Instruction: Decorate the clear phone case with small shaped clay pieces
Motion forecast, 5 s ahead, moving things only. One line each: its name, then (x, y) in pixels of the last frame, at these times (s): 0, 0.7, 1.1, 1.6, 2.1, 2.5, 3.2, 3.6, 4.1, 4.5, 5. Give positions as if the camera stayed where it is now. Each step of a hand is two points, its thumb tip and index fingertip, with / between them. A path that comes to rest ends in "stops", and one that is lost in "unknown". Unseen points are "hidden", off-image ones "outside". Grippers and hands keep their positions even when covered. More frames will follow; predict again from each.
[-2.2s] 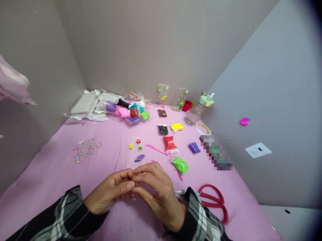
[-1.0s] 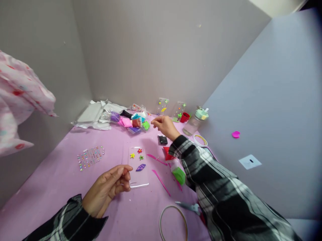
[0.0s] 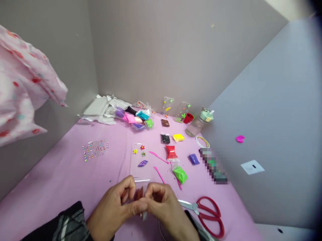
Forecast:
reddish-brown clay packet: (139, 196) (133, 215) (132, 206) (123, 212) (127, 215) (124, 212) (119, 217) (119, 209) (124, 215) (120, 214) (118, 219)
left hand: (146, 198)/(127, 200) (135, 213)/(126, 226) (130, 214)/(121, 226) (121, 223)/(122, 211) (131, 219)/(133, 215) (117, 220)/(125, 216) (120, 224)/(120, 222) (113, 219)/(115, 221) (115, 215)/(122, 224) (111, 219)/(118, 228) (113, 221)/(117, 223)
right hand: (138, 198)/(150, 205) (132, 212)/(138, 223) (130, 217)/(135, 229) (123, 218)/(132, 229) (124, 214)/(129, 227) (123, 216)/(127, 230) (124, 222)/(126, 237) (126, 223)/(127, 237) (130, 232)/(119, 226) (124, 231)/(113, 224) (124, 227)/(119, 225)

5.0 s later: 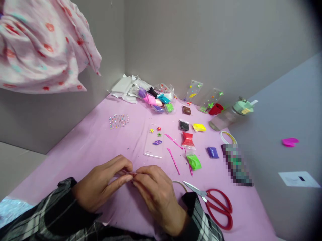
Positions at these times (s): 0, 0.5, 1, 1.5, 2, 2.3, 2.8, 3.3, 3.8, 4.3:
reddish-brown clay packet: (132, 176) (132, 182) (134, 178) (142, 159) (159, 97) (159, 100) stops
bright green clay packet: (194, 161) (194, 161) (194, 161) (194, 161) (194, 161) (193, 159) (157, 153) (164, 161) (159, 159) (157, 159)
left hand: (129, 174)/(131, 177) (129, 174)/(130, 182) (132, 173)/(134, 175) (144, 147)/(140, 154) (163, 93)/(157, 89) (159, 125)/(157, 122) (154, 149)/(153, 154) (160, 157)/(154, 160) (165, 167)/(151, 165) (164, 167)/(150, 166)
right hand: (136, 181)/(133, 179) (137, 179)/(133, 179) (143, 175)/(139, 181) (156, 168)/(154, 161) (182, 160)/(179, 160) (191, 160)/(198, 149) (160, 156)/(159, 143) (161, 163)/(167, 156) (150, 172)/(159, 171) (154, 167)/(155, 175)

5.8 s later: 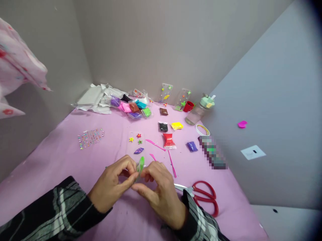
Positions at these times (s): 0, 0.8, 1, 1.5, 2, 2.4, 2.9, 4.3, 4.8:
bright green clay packet: (140, 166) (140, 165) (142, 169) (144, 169) (143, 170) (142, 171) (144, 168) (129, 190) (128, 180)
small green clay piece: hidden hidden hidden hidden hidden hidden (134, 172) (116, 155) (128, 165)
left hand: (137, 172)/(131, 180) (129, 166)/(139, 167) (133, 167)/(138, 165) (133, 168)/(141, 165) (132, 170)/(137, 171) (132, 175)/(136, 178) (133, 170)/(134, 172) (120, 151)/(125, 149) (134, 168)/(137, 155)
right hand: (135, 181)/(143, 180) (141, 173)/(144, 166) (137, 178)/(142, 157) (139, 177)/(143, 160) (138, 176)/(140, 162) (137, 176)/(138, 164) (139, 174)/(142, 162) (123, 207)/(122, 181) (128, 174)/(128, 162)

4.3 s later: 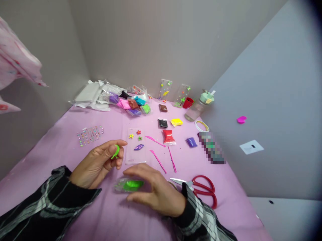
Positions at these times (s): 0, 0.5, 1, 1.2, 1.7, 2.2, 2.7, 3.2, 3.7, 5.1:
bright green clay packet: (130, 185) (128, 175) (128, 175) (128, 175) (131, 174) (129, 180) (130, 193) stops
small green clay piece: (116, 151) (129, 161) (132, 157) (136, 150) (148, 144) (158, 140) (139, 159) (132, 164) (131, 165) (121, 148)
clear phone case with clay flowers and purple leaf: (136, 145) (136, 145) (136, 145) (136, 145) (136, 145) (136, 145) (136, 145) (136, 145) (136, 145) (140, 135)
left hand: (121, 147)/(125, 145) (135, 164)/(137, 151) (130, 154)/(135, 149) (125, 147)/(130, 146) (125, 174)/(125, 173) (117, 180)/(120, 179) (137, 164)/(135, 167) (134, 165)/(132, 170) (133, 167)/(129, 167) (122, 147)/(118, 152)
right hand: (125, 201)/(123, 176) (129, 170)/(128, 158) (135, 155)/(129, 151) (140, 149)/(132, 147) (155, 142)/(154, 140) (159, 140)/(156, 137) (137, 162)/(136, 158) (132, 169)/(125, 159) (133, 170)/(127, 161) (148, 148)/(151, 135)

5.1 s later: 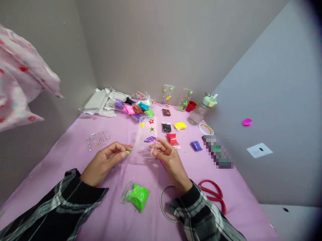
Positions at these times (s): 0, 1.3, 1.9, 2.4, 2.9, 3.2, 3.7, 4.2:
small green clay piece: (128, 153) (124, 148) (138, 164) (138, 166) (141, 165) (140, 167) (140, 165) (138, 164)
left hand: (129, 151)/(125, 156) (128, 149)/(126, 147) (140, 161)/(139, 158) (140, 161)/(136, 170) (140, 165)/(139, 168) stops
right hand: (152, 152)/(155, 139) (149, 154)/(152, 142) (138, 169)/(136, 162) (138, 169)/(137, 165) (140, 168)/(137, 163) stops

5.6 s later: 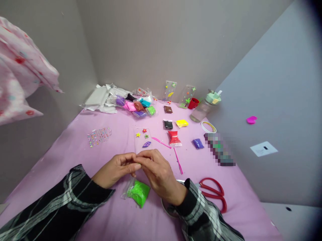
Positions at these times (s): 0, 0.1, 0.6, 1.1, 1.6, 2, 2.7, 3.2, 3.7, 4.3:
small green clay piece: hidden hidden (140, 164) (140, 165) (141, 164) (141, 163) (141, 164) (141, 163) (141, 163) (143, 158)
left hand: (143, 166)/(141, 168) (143, 166)/(141, 167) (143, 166)/(140, 168) (142, 166)/(140, 168) (141, 164)/(141, 167) (142, 165)/(141, 167) (142, 164)/(141, 167) (142, 164)/(141, 168) (141, 162)/(140, 168) (139, 161)/(139, 156)
right hand: (143, 166)/(133, 160) (144, 166)/(132, 159) (140, 168)/(140, 163) (141, 168)/(135, 161) (141, 168)/(134, 157) (141, 167)/(134, 157) (142, 167)/(135, 158) (140, 169)/(135, 159) (142, 166)/(136, 159) (147, 158)/(140, 157)

